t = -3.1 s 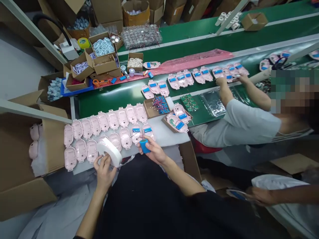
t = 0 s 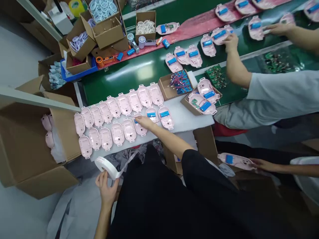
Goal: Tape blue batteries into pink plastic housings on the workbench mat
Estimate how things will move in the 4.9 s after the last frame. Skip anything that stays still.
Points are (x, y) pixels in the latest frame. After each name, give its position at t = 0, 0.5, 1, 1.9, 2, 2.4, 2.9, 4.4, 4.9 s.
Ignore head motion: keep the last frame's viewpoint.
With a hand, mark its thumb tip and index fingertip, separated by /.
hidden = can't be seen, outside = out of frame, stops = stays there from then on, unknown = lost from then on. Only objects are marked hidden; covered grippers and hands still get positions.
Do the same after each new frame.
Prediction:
white tape roll: (107, 167) hidden hidden (94, 174) (94, 174) (99, 165) (111, 131) (130, 147) (129, 145)
blue battery pack: hidden (136, 120) (145, 119) (138, 119) (138, 119) (136, 121) (138, 119) stops
blue battery pack: hidden hidden hidden hidden hidden hidden hidden (151, 152) (152, 127)

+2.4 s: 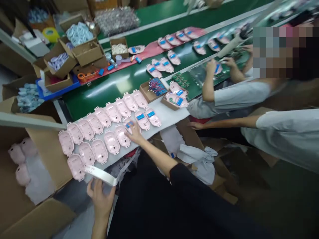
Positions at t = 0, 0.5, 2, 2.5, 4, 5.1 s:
white tape roll: (101, 175) (109, 133) (133, 142) (130, 143) (126, 114) (117, 109)
blue battery pack: hidden hidden (151, 136) (148, 117) (139, 97) (137, 96)
left hand: (112, 180)/(104, 176) (125, 139)/(116, 132) (126, 156)/(136, 142) (132, 159)/(135, 145) (133, 120)/(128, 115) (125, 117)/(123, 112)
right hand: (125, 133)/(127, 125) (156, 110)/(155, 109) (148, 140)/(141, 126) (159, 107)/(160, 111) (143, 97)/(136, 98) (143, 131)/(144, 133)

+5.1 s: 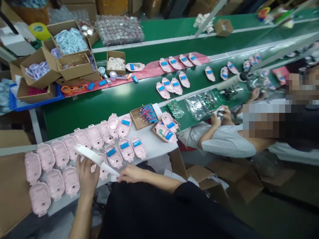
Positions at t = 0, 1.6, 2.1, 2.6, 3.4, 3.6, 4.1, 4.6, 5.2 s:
white tape roll: (90, 155) hidden (81, 204) (83, 209) (91, 183) (91, 185) (89, 187) (87, 187) (78, 183)
blue battery pack: hidden (129, 208) outside (95, 218) (114, 121) (115, 124) stops
right hand: (118, 180)/(119, 180) (126, 201)/(125, 180) outside/(113, 238) (95, 223)/(100, 207) (114, 125)/(114, 119) (116, 127)/(115, 122) (114, 126)/(112, 124) (116, 126)/(112, 124) (101, 178)/(101, 167)

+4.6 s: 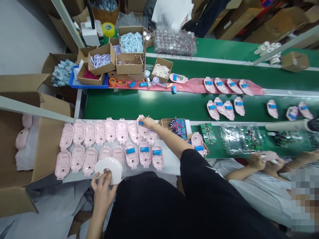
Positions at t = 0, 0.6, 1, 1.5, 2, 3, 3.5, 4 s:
white tape roll: (108, 171) (108, 165) (112, 159) hidden hidden (125, 180) (100, 179) (99, 179)
blue battery pack: hidden hidden hidden (192, 135) (155, 238) (148, 154) (133, 129) (131, 130)
left hand: (113, 180)/(112, 172) (106, 176)/(109, 168) (119, 170)/(115, 158) unknown
right hand: (144, 125)/(141, 121) (125, 169)/(125, 158) (165, 148)/(164, 146) (197, 137)/(190, 133) (155, 236)/(147, 219) (149, 151)/(147, 145) (134, 132)/(130, 127) (134, 132)/(131, 130)

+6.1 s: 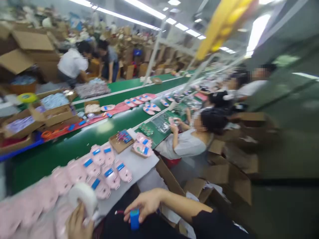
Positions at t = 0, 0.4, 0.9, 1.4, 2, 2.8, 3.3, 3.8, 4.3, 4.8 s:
white tape roll: (83, 199) (88, 204) (84, 215) outside outside outside outside (57, 209) (70, 201) (67, 217)
blue battery pack: (135, 219) (106, 180) (100, 192) (85, 167) (72, 169) (79, 169) (76, 169) stops
blue battery pack: hidden hidden hidden hidden hidden hidden hidden hidden (128, 141) (107, 177)
left hand: (91, 214)/(85, 196) (85, 226)/(92, 205) (75, 237)/(87, 212) outside outside outside outside (69, 213)/(59, 209) (78, 208)/(68, 205) outside/(70, 222)
right hand: (143, 228)/(127, 219) (106, 190)/(101, 178) (96, 189)/(97, 183) (80, 171)/(83, 166) (70, 177)/(71, 172) (74, 171)/(75, 170) (62, 202)/(64, 191) unknown

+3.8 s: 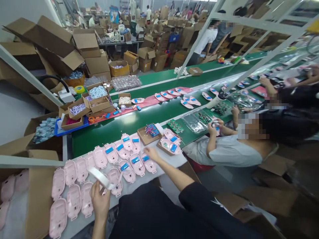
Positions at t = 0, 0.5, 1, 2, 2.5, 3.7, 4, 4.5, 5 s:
white tape roll: (101, 178) (108, 175) (108, 186) (99, 216) outside (96, 187) (100, 183) (103, 188) (103, 198)
blue battery pack: hidden (155, 135) (139, 164) (116, 189) (113, 177) stops
blue battery pack: hidden hidden hidden hidden hidden hidden hidden (156, 134) (141, 165)
left hand: (109, 184)/(101, 178) (114, 182)/(107, 177) (108, 203)/(110, 190) (100, 234)/(103, 213) outside (98, 202)/(96, 188) (107, 197)/(102, 185) (109, 199)/(104, 186) (106, 213)/(106, 200)

